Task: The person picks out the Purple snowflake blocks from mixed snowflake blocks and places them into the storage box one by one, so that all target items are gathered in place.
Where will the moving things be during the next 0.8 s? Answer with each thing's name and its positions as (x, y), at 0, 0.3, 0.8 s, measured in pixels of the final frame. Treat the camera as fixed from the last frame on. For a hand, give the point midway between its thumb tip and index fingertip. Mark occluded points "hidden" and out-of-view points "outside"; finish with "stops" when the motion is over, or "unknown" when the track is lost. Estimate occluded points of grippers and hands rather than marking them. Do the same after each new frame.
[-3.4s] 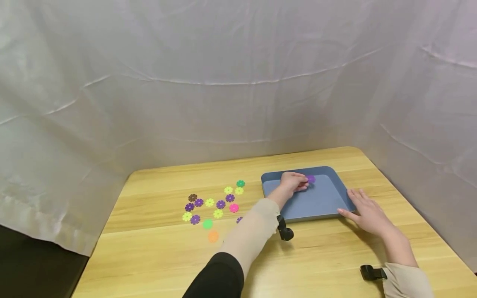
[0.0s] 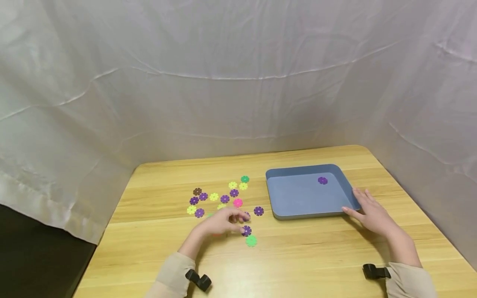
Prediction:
dark purple snowflake block: (246, 231) (246, 231) (240, 223)

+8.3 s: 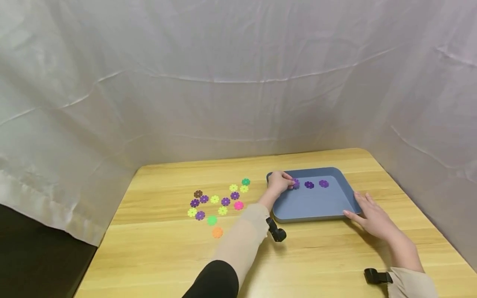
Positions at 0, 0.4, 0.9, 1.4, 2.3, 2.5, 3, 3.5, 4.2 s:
dark purple snowflake block: (261, 215) (261, 215) (261, 215) (261, 215) (261, 215) (261, 215) (260, 214) (257, 214) (268, 198)
left hand: (295, 182) (295, 185) (295, 184) (295, 177) (263, 194) (264, 201) (262, 212) (259, 211) (267, 196)

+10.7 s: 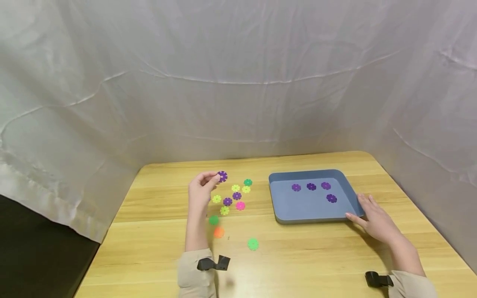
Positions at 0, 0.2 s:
dark purple snowflake block: (222, 176) (238, 177)
left hand: (219, 175) (233, 175)

